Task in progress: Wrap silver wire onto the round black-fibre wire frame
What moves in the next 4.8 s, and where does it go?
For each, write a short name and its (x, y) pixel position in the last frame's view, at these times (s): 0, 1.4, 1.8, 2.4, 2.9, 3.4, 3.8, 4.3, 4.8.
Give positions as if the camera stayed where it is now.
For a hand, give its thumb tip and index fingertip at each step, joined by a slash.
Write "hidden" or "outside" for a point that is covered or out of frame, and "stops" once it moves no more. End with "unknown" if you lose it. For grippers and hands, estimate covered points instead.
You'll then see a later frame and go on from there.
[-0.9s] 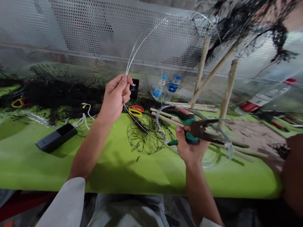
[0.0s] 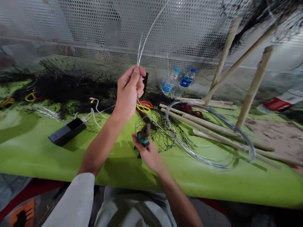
silver wire strands: (156, 20) (104, 56) (102, 59) (105, 62) (107, 63) (95, 55) (120, 38) (108, 26) outside
green-handled pliers: (143, 138) (140, 130) (141, 128) (146, 125) (148, 125) (139, 127) (130, 157) (117, 145) (122, 152)
left hand: (137, 67)/(143, 77) (118, 64)/(123, 75) (114, 67)/(121, 76) (112, 71)/(124, 81) (117, 73)/(128, 82) (105, 65)/(115, 73) (118, 54)/(127, 68) (96, 55)/(113, 72) (107, 58)/(119, 72)
right hand: (133, 140)/(132, 137) (127, 126)/(126, 122) (127, 130)/(133, 135) (132, 129)/(135, 135) (132, 125)/(136, 132) (128, 125)/(127, 134) (123, 148)/(113, 160) (115, 151)/(116, 145) (158, 141)/(153, 140)

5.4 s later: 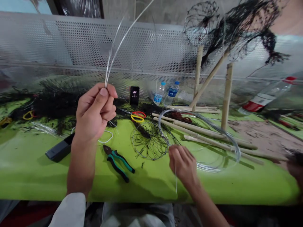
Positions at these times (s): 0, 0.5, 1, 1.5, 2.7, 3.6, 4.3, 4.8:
silver wire strands: (128, 30) (179, 5) (170, 5) (177, 65) (192, 34) (180, 69) (158, 119) (146, 109)
green-handled pliers: (117, 161) (117, 161) (117, 161) (117, 161) (118, 165) (104, 141) (105, 138) (105, 138)
left hand: (107, 85)/(116, 97) (114, 87)/(118, 98) (109, 84)/(114, 92) (114, 115)/(118, 123) (127, 188)/(132, 171) (112, 147)/(115, 138) (156, 117)/(151, 126) (114, 115)/(110, 119)
right hand: (170, 150)/(167, 152) (174, 114)/(176, 110) (159, 108)/(155, 102) (166, 99)/(177, 75) (238, 45)/(235, 65) (238, 86)/(226, 101) (163, 119)/(165, 129) (182, 117)/(184, 120)

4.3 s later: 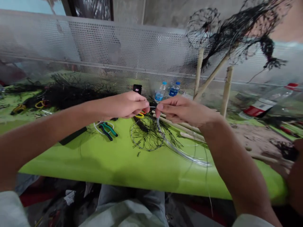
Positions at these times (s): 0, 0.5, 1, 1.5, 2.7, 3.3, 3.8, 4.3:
silver wire strands: (152, 107) (145, 101) (137, 103) (133, 104) (143, 113) (119, 120) (121, 119) (123, 122)
left hand: (151, 105)/(146, 112) (117, 104)/(112, 108) unknown
right hand: (157, 106)/(159, 116) (177, 111)/(178, 114) (167, 124)/(168, 125) (176, 127)/(176, 130) (170, 139)/(175, 144) (134, 96)/(137, 96) (135, 96)/(139, 95) (139, 98)/(140, 97)

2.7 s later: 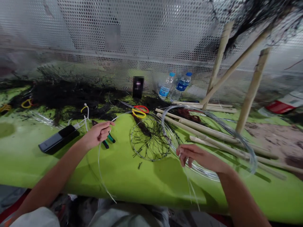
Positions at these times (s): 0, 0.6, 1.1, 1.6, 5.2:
silver wire strands: (144, 115) (116, 123) (119, 121) (121, 124) hidden
left hand: (111, 125)/(113, 125) (115, 127)/(118, 127) (117, 127)/(119, 127) (117, 129)/(119, 128) unknown
right hand: (179, 149)/(185, 155) (134, 91)/(138, 90) (136, 90)/(141, 89) (140, 93)/(142, 92) (140, 96)/(141, 94)

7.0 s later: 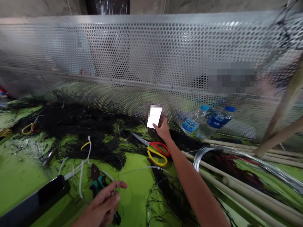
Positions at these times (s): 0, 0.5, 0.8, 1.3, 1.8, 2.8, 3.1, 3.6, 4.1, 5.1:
silver wire strands: (135, 170) (134, 169) (134, 170) (133, 170) (134, 170) (134, 170) (134, 170) (134, 169) (133, 170) (119, 176)
left hand: (118, 192)/(123, 186) (119, 192)/(124, 186) (119, 192)/(124, 186) (120, 192)/(125, 186) (119, 192)/(124, 186) (120, 191)/(123, 186) (121, 191)/(124, 186) (119, 193)/(123, 186) (121, 191)/(125, 183) (118, 184)/(124, 181)
right hand: (154, 123)/(157, 118) (153, 123)/(162, 114) (154, 125)/(156, 122) (153, 125)/(155, 122) (153, 125)/(155, 122) (154, 122)/(156, 116) (156, 123)/(159, 113) (157, 120)/(159, 117) (157, 121)/(159, 118) (151, 118)/(156, 117)

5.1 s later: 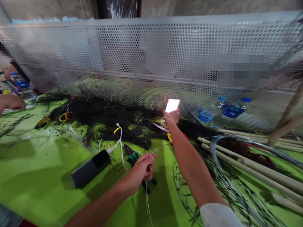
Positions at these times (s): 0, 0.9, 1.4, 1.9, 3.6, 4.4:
silver wire strands: (154, 152) (158, 149) (157, 149) (157, 149) (226, 176) (222, 143)
black smartphone: (172, 106) (173, 106) (173, 106) (172, 106) (189, 122) (189, 122)
left hand: (157, 156)/(157, 157) (157, 156)/(155, 156) (157, 157)/(156, 157) (157, 158)/(156, 158) (149, 166)/(153, 169) (169, 168)/(179, 160)
right hand: (169, 110)/(173, 110) (169, 112)/(174, 112) (169, 112)/(175, 112) (168, 113)/(173, 112) outside (268, 175)/(258, 174)

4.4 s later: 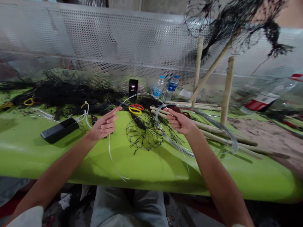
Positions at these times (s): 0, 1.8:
silver wire strands: (143, 94) (134, 111)
left hand: (115, 114)/(120, 108) (104, 113)/(106, 111)
right hand: (167, 110)/(165, 111) (162, 123)/(164, 127)

